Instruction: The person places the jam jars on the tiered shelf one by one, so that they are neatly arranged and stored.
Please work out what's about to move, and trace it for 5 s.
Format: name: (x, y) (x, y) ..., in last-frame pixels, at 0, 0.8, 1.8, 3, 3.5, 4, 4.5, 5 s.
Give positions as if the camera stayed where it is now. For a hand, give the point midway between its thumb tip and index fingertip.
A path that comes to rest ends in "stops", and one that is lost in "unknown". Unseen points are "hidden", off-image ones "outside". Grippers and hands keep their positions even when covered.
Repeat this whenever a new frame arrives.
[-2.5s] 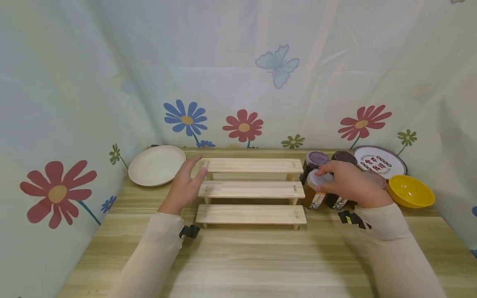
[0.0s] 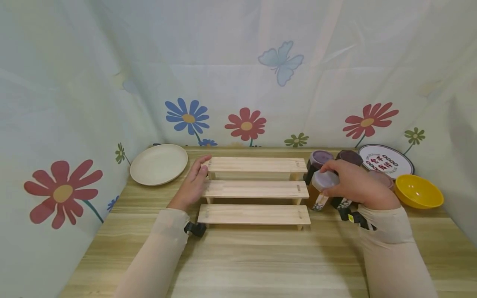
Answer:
orange jam jar with white lid: (322, 190) (324, 184) (317, 160) (305, 156) (303, 154) (298, 151) (293, 150) (287, 148)
right hand: (314, 182) (313, 174) (314, 149) (303, 145) (300, 140) (294, 137) (289, 135) (283, 134)

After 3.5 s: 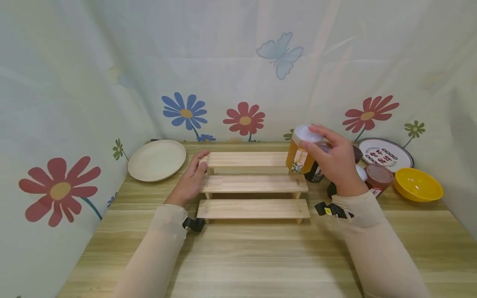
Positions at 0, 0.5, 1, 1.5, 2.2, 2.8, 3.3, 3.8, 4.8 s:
orange jam jar with white lid: (303, 149) (298, 147) (293, 145) (287, 143) (277, 143) (263, 142) (255, 143) (244, 142) (225, 143)
right hand: (300, 135) (295, 132) (289, 130) (283, 129) (273, 128) (257, 128) (249, 129) (238, 128) (219, 129)

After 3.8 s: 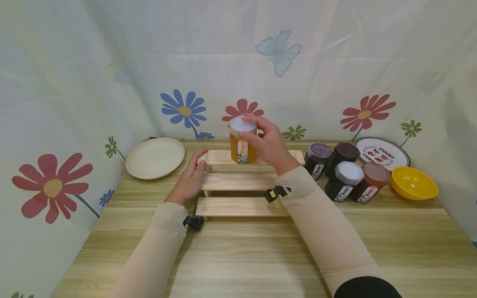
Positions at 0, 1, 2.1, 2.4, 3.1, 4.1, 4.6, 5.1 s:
orange jam jar with white lid: (243, 140) (224, 140) (220, 140) stops
right hand: (237, 126) (218, 126) (224, 125) (249, 137) (307, 147) (345, 170) (344, 174) (342, 174)

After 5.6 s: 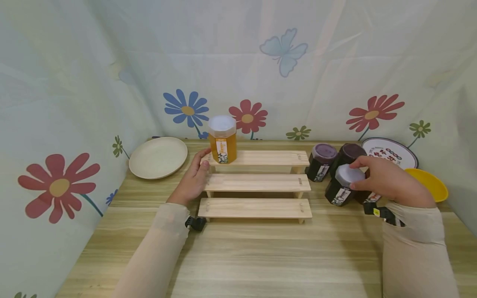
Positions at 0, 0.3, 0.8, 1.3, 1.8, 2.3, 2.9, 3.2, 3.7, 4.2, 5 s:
dark jam jar with white lid: (344, 185) (344, 186) (344, 187) (344, 189) (344, 175) (333, 166) (319, 158) (315, 158) (312, 156) (312, 156) (310, 152)
right hand: (341, 177) (338, 177) (336, 178) (335, 178) (338, 163) (332, 153) (318, 148) (315, 148) (311, 147) (310, 145) (307, 139)

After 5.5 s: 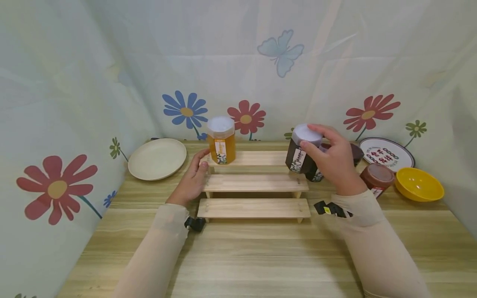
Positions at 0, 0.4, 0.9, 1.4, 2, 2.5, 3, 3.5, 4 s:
dark jam jar with white lid: (303, 149) (299, 147) (299, 147) (299, 147) (296, 146) (292, 145) (289, 144) stops

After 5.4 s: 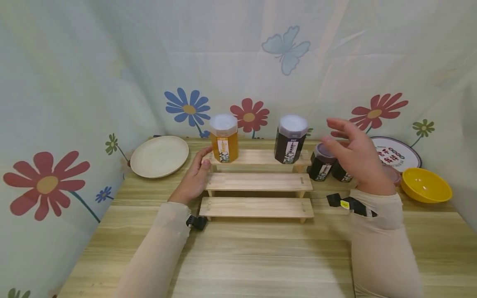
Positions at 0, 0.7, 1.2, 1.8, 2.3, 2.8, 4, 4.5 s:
dark jam jar with purple lid: (322, 162) (322, 162) (323, 162) (323, 167) (324, 170) (326, 172) (315, 176) (308, 175)
right hand: (317, 128) (316, 148) (316, 152) (315, 156) (316, 158) (317, 159) (308, 166) (303, 164)

